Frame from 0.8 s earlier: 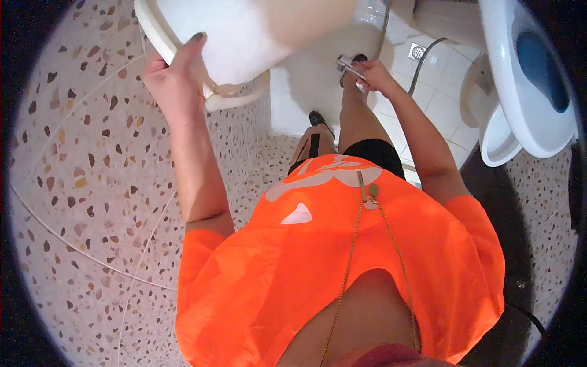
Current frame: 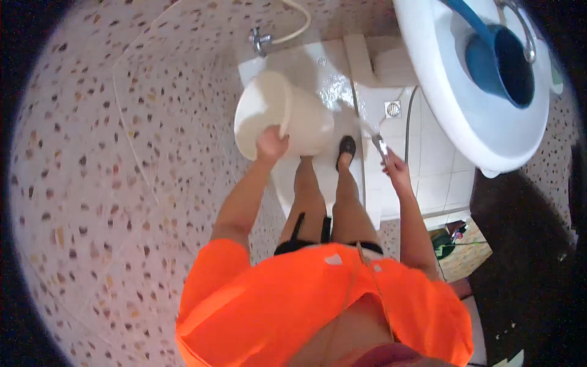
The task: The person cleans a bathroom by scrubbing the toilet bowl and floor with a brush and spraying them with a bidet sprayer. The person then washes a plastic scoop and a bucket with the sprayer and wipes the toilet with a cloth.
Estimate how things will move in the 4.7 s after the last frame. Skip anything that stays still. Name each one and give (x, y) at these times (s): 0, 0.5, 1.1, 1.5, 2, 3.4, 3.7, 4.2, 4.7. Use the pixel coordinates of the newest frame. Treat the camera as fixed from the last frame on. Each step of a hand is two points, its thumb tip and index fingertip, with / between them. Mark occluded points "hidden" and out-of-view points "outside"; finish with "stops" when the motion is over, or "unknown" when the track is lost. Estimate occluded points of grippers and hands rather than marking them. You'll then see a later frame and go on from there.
white plastic bucket: (283, 117) (260, 86) (289, 96) (294, 106) (295, 120) (265, 85) stops
chrome bidet sprayer: (382, 150) (331, 157) (316, 100) (279, 110) (354, 117) (327, 145) (335, 125) (331, 131) (328, 134)
round metal drain strainer: (322, 62) (322, 62) (322, 62) (322, 62) (322, 62) (322, 62) (321, 60) (321, 79) (320, 96)
left hand: (284, 138)/(279, 131) (277, 114)/(277, 108) (263, 100)/(259, 105) (290, 135)/(285, 130) (264, 114)/(259, 118) (304, 109)/(295, 99) (325, 68)/(323, 61) (322, 91)/(320, 84) (323, 97)/(319, 93)
right hand: (386, 158)/(386, 149) (329, 164)/(334, 155) (320, 103)/(316, 106) (287, 109)/(286, 113) (356, 118)/(352, 125) (322, 150)/(331, 148) (330, 131)/(336, 129) (326, 137)/(334, 131) (323, 141)/(331, 133)

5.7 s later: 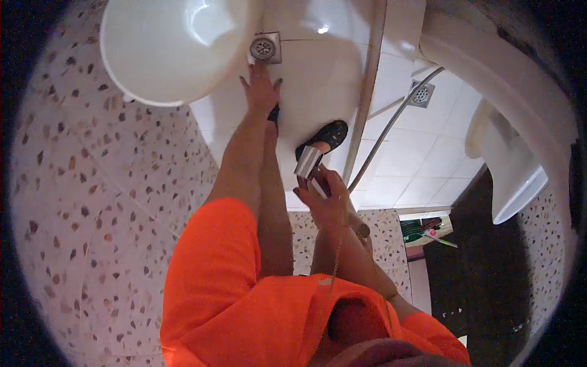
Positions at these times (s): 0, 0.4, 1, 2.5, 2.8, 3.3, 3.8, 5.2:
chrome bidet sprayer: (312, 171) (314, 231) (488, 293) (493, 318) (498, 311) (538, 283) hidden (528, 332)
left hand: (280, 80)/(264, 65) (299, 150)/(301, 143) (229, 213)/(227, 207) (454, 311)/(449, 301) (479, 308)/(479, 297) (538, 297)/(540, 291) unknown
right hand: (296, 191)/(313, 169) (323, 251)/(322, 237) (490, 298)/(475, 293) (493, 320)/(495, 315) (498, 313)/(498, 309) (539, 285)/(539, 281) unknown

